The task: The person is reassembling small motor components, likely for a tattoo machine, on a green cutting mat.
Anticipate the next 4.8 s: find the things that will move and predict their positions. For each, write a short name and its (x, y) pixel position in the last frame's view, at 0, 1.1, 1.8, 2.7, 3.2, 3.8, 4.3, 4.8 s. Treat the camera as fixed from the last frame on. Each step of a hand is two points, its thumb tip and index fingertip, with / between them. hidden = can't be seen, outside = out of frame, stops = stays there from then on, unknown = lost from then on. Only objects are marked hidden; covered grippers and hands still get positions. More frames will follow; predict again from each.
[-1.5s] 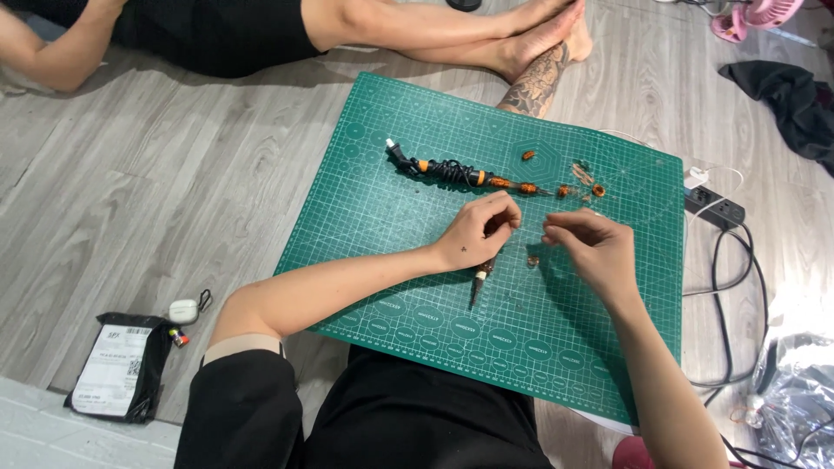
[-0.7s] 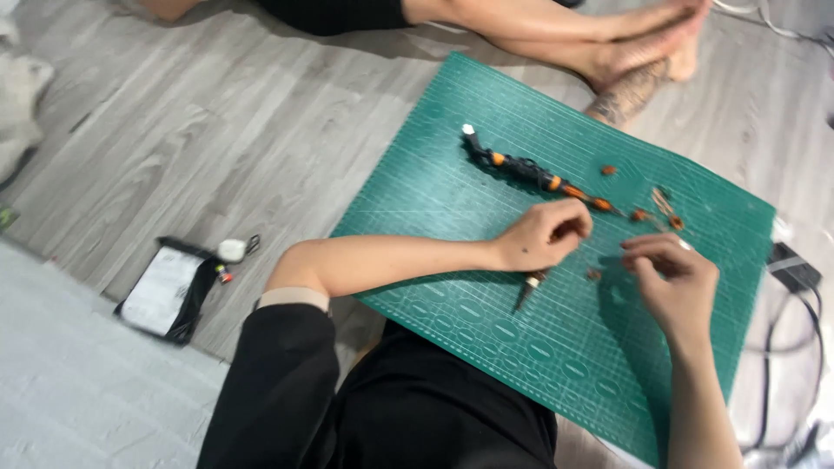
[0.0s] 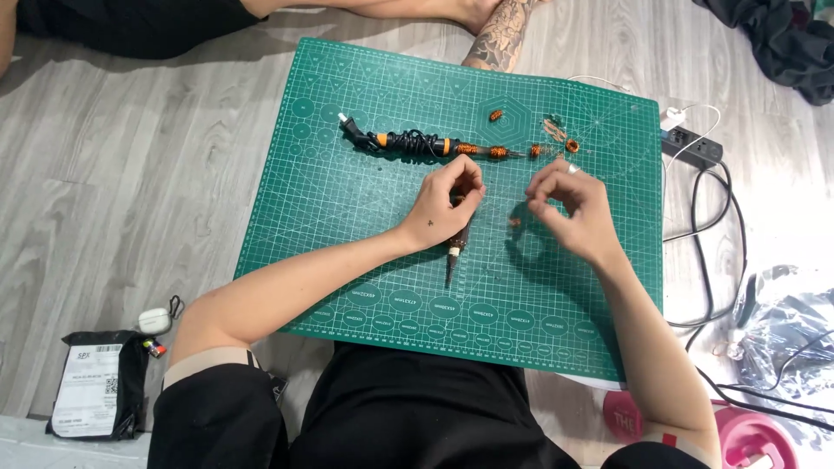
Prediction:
thin copper wire with small coil: (515, 223) (513, 196) (493, 198) (505, 200) (534, 206) (531, 208) (530, 208) (523, 208)
left hand: (480, 188)/(479, 190) (486, 188)/(475, 189) (488, 194)/(485, 188) (489, 202)/(496, 179) (490, 198)/(499, 181) (490, 192)/(494, 173) (488, 198)/(494, 192) (486, 190)/(482, 194)
right hand: (530, 203)/(535, 209) (541, 181)/(541, 136) (498, 211)/(500, 189) (513, 200)/(512, 193) (510, 210)/(512, 194) (505, 221)/(508, 186) (502, 219)/(509, 187) (511, 224)/(500, 200)

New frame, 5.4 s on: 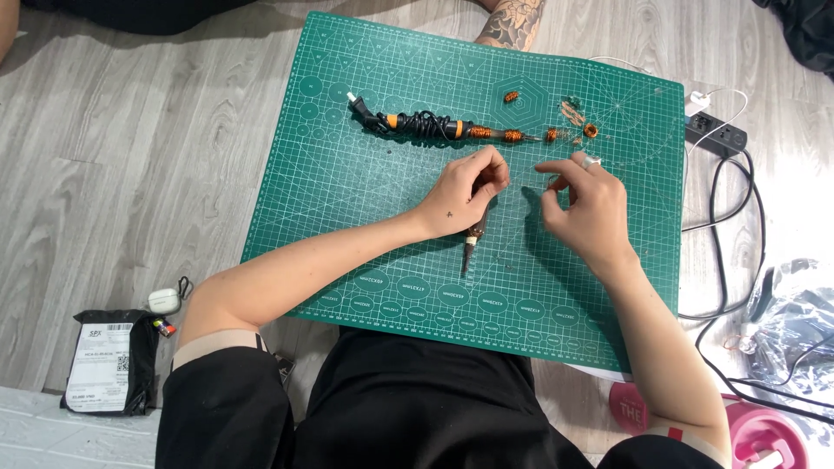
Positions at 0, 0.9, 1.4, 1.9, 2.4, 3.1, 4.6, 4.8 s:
left hand: (506, 179)/(502, 183) (499, 167)/(502, 163) (490, 177)/(489, 170) (491, 177)/(493, 166) (496, 186)/(502, 172) (496, 179)/(499, 173) (504, 192)/(507, 177) (503, 192)/(507, 181)
right hand: (556, 187)/(537, 169) (549, 192)/(546, 189) (545, 180)/(547, 164) (577, 174)/(575, 174) (505, 199)/(505, 185) (559, 182)/(544, 169) (516, 197)/(514, 191) (521, 198)/(513, 190)

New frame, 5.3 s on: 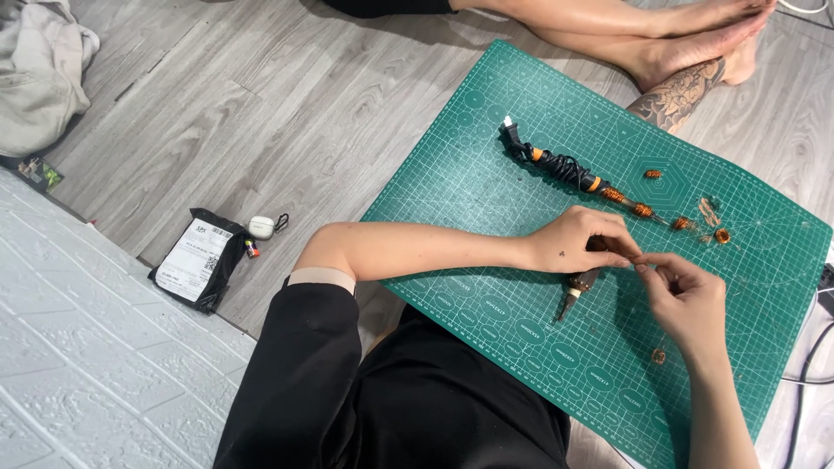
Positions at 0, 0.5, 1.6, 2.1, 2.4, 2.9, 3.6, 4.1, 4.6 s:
thin copper wire with small coil: (658, 354) (651, 363) (653, 359) (641, 368) (633, 367) (618, 372) (614, 363) (607, 364) (602, 363)
right hand: (646, 268)/(639, 263) (621, 272)/(630, 257) (631, 276)/(628, 260) (642, 270)/(634, 264) (634, 278)/(631, 263) (632, 273)/(639, 264) (636, 269)/(641, 258) (628, 269)/(637, 252) (635, 266)/(641, 245)

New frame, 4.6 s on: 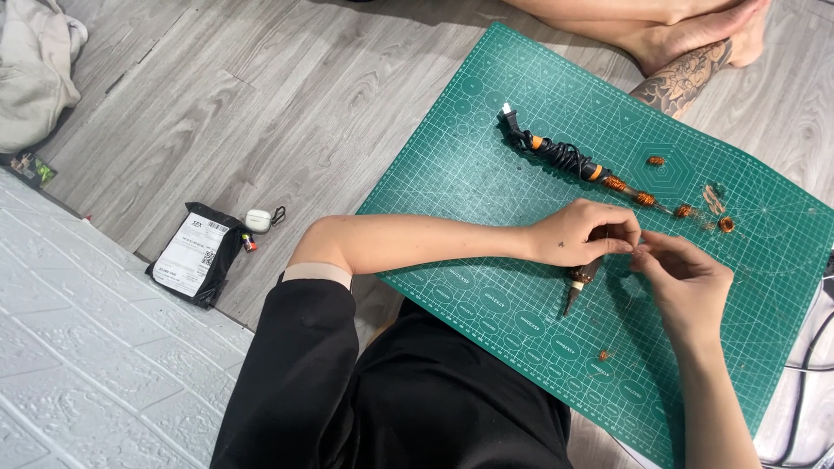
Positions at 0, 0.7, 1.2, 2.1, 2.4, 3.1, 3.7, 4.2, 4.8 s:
thin copper wire with small coil: (603, 354) (529, 325) (519, 294) (540, 306) (549, 316) (562, 330) (566, 334) stops
right hand: (638, 255)/(644, 234) (635, 261)/(636, 252) (636, 259)/(638, 252) (642, 262)/(651, 247) (649, 245)/(647, 248) (643, 249)/(641, 252) (639, 252)/(644, 252) (637, 262)/(643, 259) (635, 257)/(643, 261)

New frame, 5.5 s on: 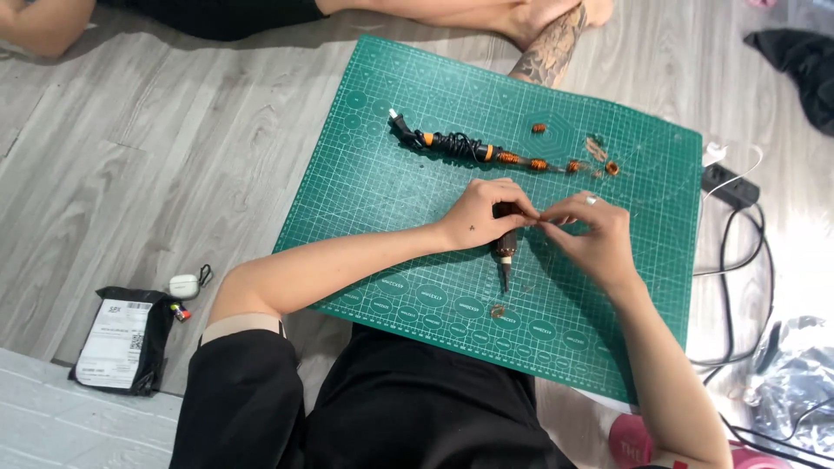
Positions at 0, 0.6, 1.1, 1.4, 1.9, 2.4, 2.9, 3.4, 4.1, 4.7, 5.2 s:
thin copper wire with small coil: (496, 311) (493, 314) (488, 314) (485, 309) (485, 314) (479, 309) (481, 304) (476, 305) (479, 302) (549, 289) (559, 279)
left hand: (533, 218)/(535, 217) (533, 223)/(532, 221) (533, 224)/(531, 222) (533, 224)/(530, 220) (531, 230)/(530, 220) (525, 226)/(529, 219) (525, 227)/(523, 222) (521, 219)/(522, 215) (523, 227)/(523, 222) (528, 203)/(528, 199) (530, 206)/(534, 197)
right hand: (541, 223)/(543, 220) (540, 216)/(540, 230) (547, 214)/(542, 236) (545, 229)/(542, 237) (537, 236)/(537, 223) (542, 228)/(539, 225) (542, 228)/(540, 219) (536, 231)/(536, 217) (548, 214)/(544, 231) (534, 213)/(533, 206) (552, 208)/(548, 200)

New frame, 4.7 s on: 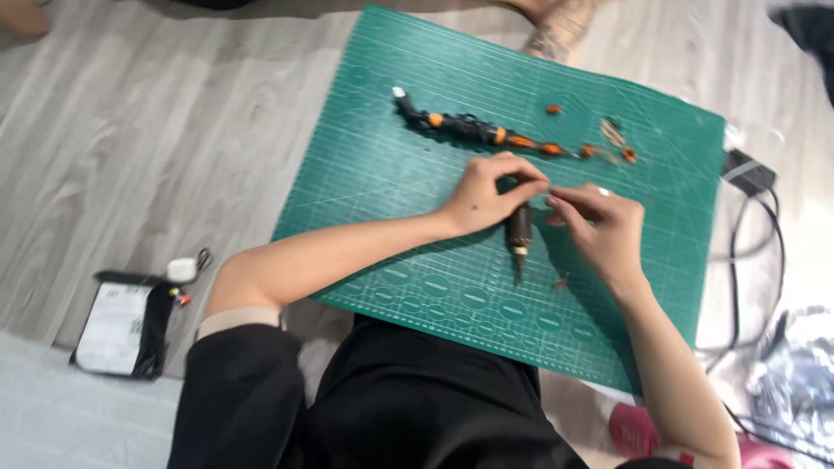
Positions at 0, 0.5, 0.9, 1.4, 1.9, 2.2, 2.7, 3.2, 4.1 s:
thin copper wire with small coil: (560, 283) (572, 273) (584, 273) (589, 279) (592, 264) (588, 270) (581, 279) (578, 278) (584, 287)
right hand: (550, 197)/(549, 190) (570, 192)/(567, 184) (572, 192)/(568, 187) (575, 195)/(570, 191) (572, 197)/(569, 193) (563, 203)/(562, 202) (561, 198)/(565, 192) (562, 195)/(565, 193) (561, 206)/(562, 186)

